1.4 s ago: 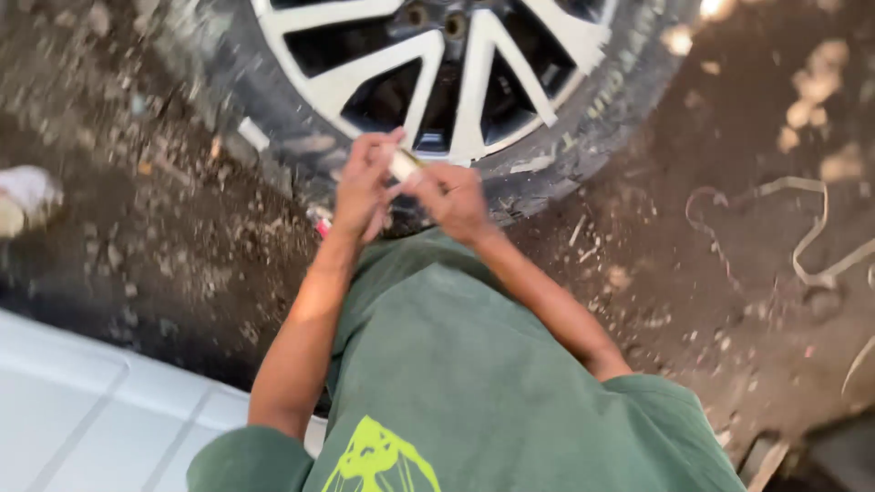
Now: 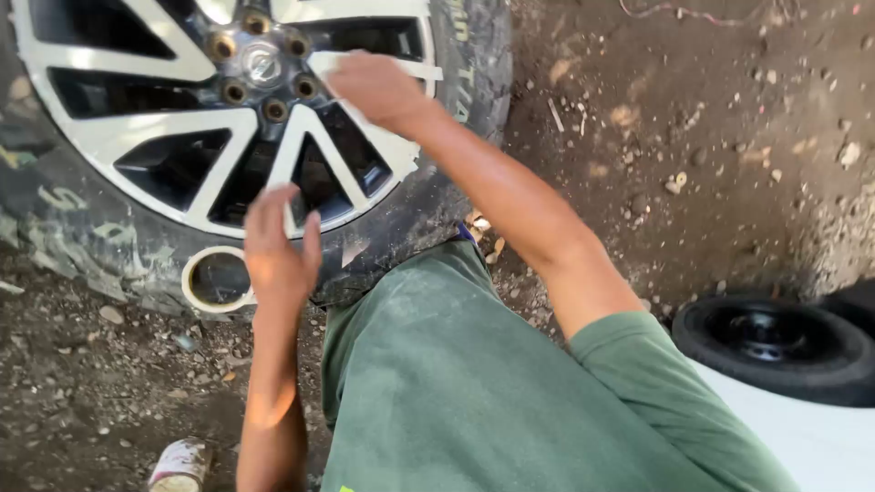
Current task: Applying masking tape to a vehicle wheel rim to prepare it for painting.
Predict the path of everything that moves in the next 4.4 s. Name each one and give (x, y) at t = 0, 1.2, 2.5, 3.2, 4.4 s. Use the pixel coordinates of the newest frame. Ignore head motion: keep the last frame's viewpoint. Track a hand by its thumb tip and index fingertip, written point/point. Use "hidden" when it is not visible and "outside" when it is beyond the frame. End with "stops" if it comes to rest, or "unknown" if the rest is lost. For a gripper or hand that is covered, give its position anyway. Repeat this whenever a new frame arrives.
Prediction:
small metal cutter blade: hidden (624, 279) (356, 167) (374, 43) (252, 36)
left hand: (307, 218)/(288, 191) (598, 303)/(607, 281) (345, 166)/(344, 153) (339, 86)/(291, 48) (227, 112)/(231, 131)
right hand: (345, 92)/(338, 86) (295, 105)/(309, 108) (366, 123)/(358, 106) (391, 53)/(390, 42) (259, 15)/(244, 29)

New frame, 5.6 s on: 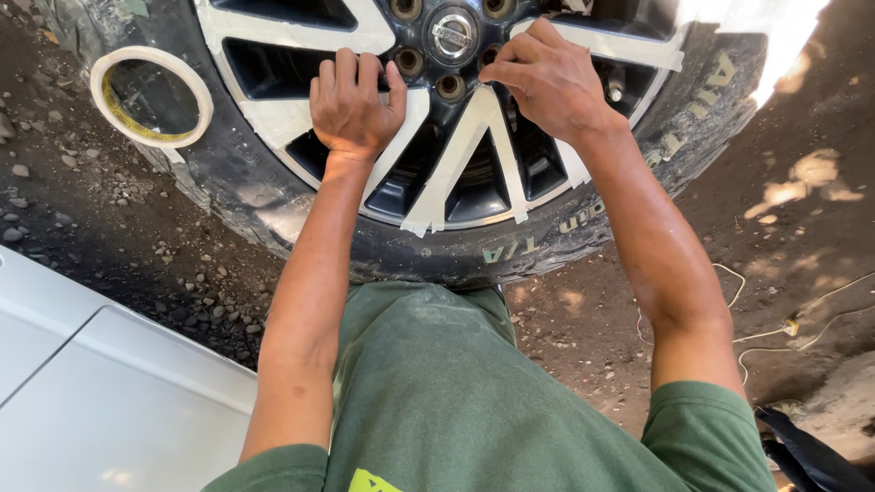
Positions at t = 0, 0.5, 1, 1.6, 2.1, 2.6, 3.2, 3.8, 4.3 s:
small metal cutter blade: (481, 82) (488, 84) (489, 88) (489, 89) (492, 90) (499, 97) (518, 88) (545, 144) (549, 153)
left hand: (389, 62)/(371, 74) (389, 65)/(372, 76) (388, 68)/(370, 78) (386, 68)/(370, 78) (383, 68)/(369, 75) (382, 67)/(369, 74) (399, 55)/(385, 62) (473, 75)/(486, 81) (496, 82)/(497, 84)
right hand: (504, 82)/(485, 77) (510, 83)/(495, 78) (512, 90)/(496, 81) (507, 99)/(496, 87) (512, 105)/(500, 91) (511, 111)/(505, 94) (526, 108)/(530, 91) (538, 160)/(548, 151) (543, 165)/(553, 156)

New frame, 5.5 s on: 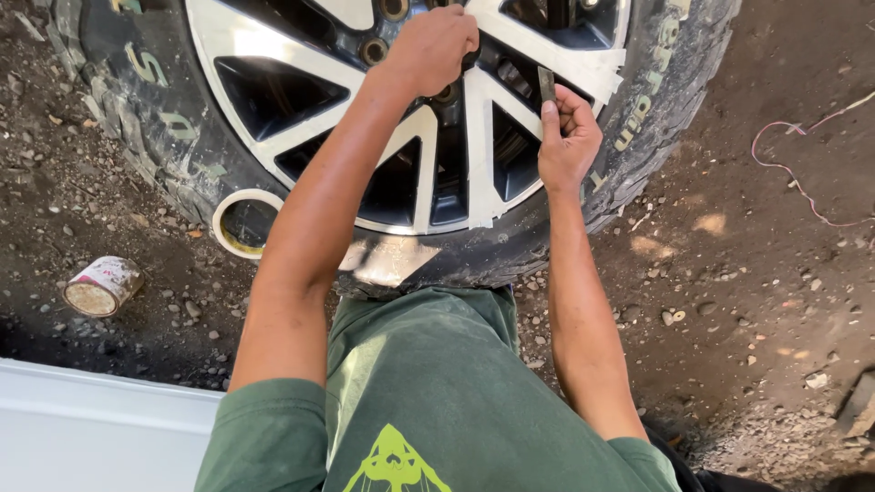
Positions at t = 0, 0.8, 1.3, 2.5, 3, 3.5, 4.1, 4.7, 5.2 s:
small metal cutter blade: (547, 86) (486, 84) (466, 94) (457, 99) (457, 99) (462, 96) stops
left hand: (458, 48)/(460, 46) (451, 53)/(437, 41) (437, 47)/(413, 31) (430, 50)/(411, 37) stops
right hand: (549, 104)/(555, 88) (506, 86)/(495, 76) (484, 86)/(471, 86) (467, 90)/(460, 93) (470, 93)/(461, 95) (479, 92)/(467, 91) (480, 92)/(469, 91) (489, 96)/(477, 91) (486, 96)/(477, 94)

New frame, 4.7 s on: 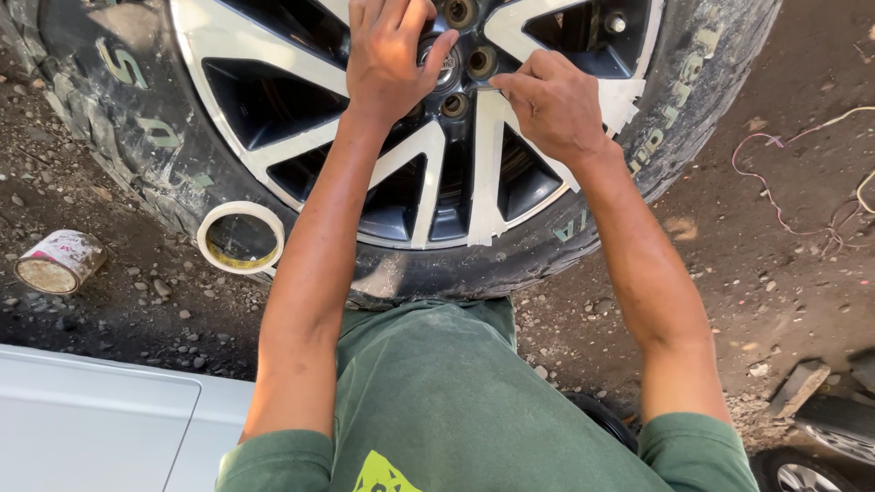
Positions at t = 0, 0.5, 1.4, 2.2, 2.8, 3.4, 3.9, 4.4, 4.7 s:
small metal cutter blade: (485, 87) (485, 90) (528, 78) (577, 110) (584, 127) hidden (538, 72) (515, 58) (512, 52)
left hand: (446, 36)/(427, 20) (447, 35)/(428, 20) (449, 28)/(434, 11) outside outside outside (478, 26)/(480, 27) (481, 33)/(483, 36) (473, 33)/(488, 33)
right hand: (508, 90)/(496, 84) (506, 91)/(496, 88) (543, 88)/(541, 72) (582, 133)/(588, 119) (586, 144)/(593, 129) unknown

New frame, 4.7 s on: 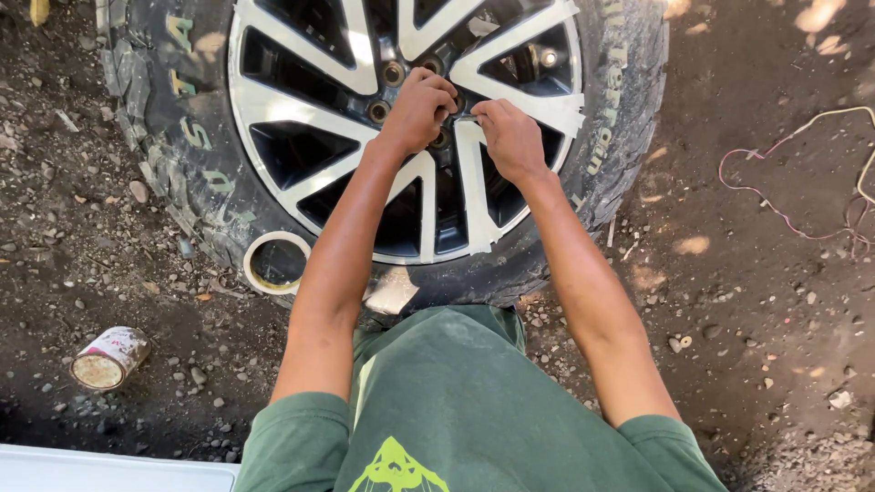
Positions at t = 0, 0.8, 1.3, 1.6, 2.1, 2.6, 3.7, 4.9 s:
small metal cutter blade: (468, 116) (463, 115) (460, 113) (460, 111) (462, 110) (467, 110) hidden (518, 132)
left hand: (443, 112)/(452, 110) (445, 119)/(453, 114) (448, 116)/(453, 112) (449, 114)/(454, 111) (448, 115)/(455, 112) (453, 115)/(457, 108) (446, 90)/(449, 91) (434, 101)/(457, 64)
right hand: (480, 117)/(476, 110) (477, 115)/(467, 106) (479, 115)/(465, 109) (478, 114)/(466, 109) (481, 115)/(469, 108) (485, 115)/(471, 105) (609, 137)/(598, 131) (525, 135)/(524, 134)

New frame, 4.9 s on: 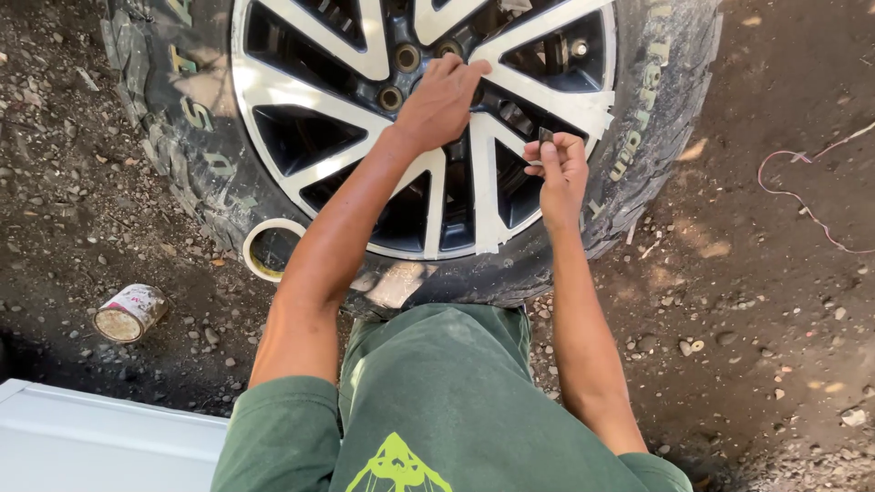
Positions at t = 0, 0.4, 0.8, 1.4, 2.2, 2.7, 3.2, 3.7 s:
small metal cutter blade: (544, 138) (551, 131) (548, 129) (548, 130) (548, 130) (516, 141) (506, 131) (492, 124)
left hand: (460, 100)/(486, 64) (465, 109)/(488, 71) (465, 108)/(482, 96) (456, 116)/(487, 79) (476, 101)/(470, 66) (495, 126)/(466, 78) (485, 114)/(465, 80) (439, 139)/(422, 122)
right hand: (551, 142)/(551, 140) (554, 137)/(552, 135) (553, 135)/(551, 133) (552, 135)/(551, 133) (551, 136)/(549, 136) (514, 151)/(523, 137) (521, 134)/(521, 126) (506, 122)/(498, 118)

